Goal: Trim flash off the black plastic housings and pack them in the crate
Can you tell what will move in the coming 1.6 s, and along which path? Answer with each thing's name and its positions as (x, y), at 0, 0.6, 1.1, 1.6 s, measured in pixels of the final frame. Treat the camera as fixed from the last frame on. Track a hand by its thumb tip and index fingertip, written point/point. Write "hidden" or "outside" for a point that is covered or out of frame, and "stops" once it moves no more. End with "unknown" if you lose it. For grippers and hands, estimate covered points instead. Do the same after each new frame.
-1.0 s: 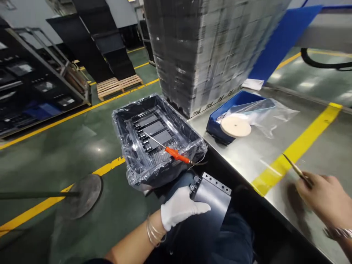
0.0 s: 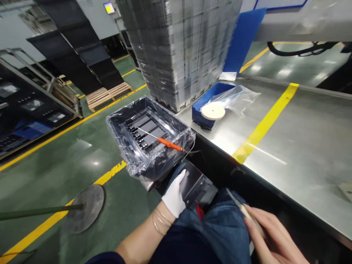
black plastic housing: (194, 188) (191, 185) (191, 185) (203, 211)
silver utility knife: hidden (244, 236) (238, 214) (233, 194)
left hand: (187, 172)/(193, 174) (181, 166)/(191, 171) (181, 166)/(191, 171) (198, 186)/(213, 193)

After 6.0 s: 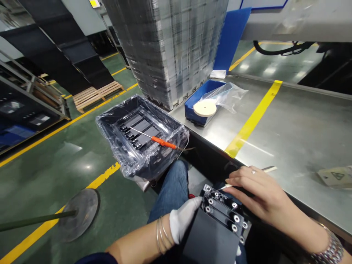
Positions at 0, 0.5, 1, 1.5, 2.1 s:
black plastic housing: hidden hidden (188, 198) (193, 204) (185, 191)
silver utility knife: (245, 179) (243, 174) (219, 189) (212, 184) (231, 185)
right hand: (226, 188)/(226, 188) (222, 183)/(223, 183) (225, 201)/(215, 188) (218, 189)/(209, 179) (231, 192)/(224, 182)

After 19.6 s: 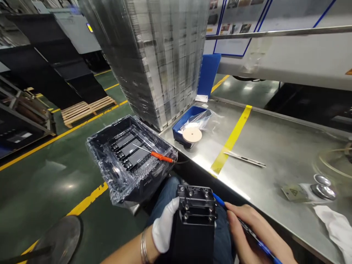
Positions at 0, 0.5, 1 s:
black plastic housing: (195, 226) (189, 221) (191, 223)
blue pen-shaped tool: (246, 228) (233, 220) (223, 217)
left hand: (185, 200)/(205, 213) (185, 195)/(202, 211) (182, 197)/(197, 205)
right hand: (229, 217)/(225, 209) (215, 208)/(212, 204) (210, 211)/(204, 205)

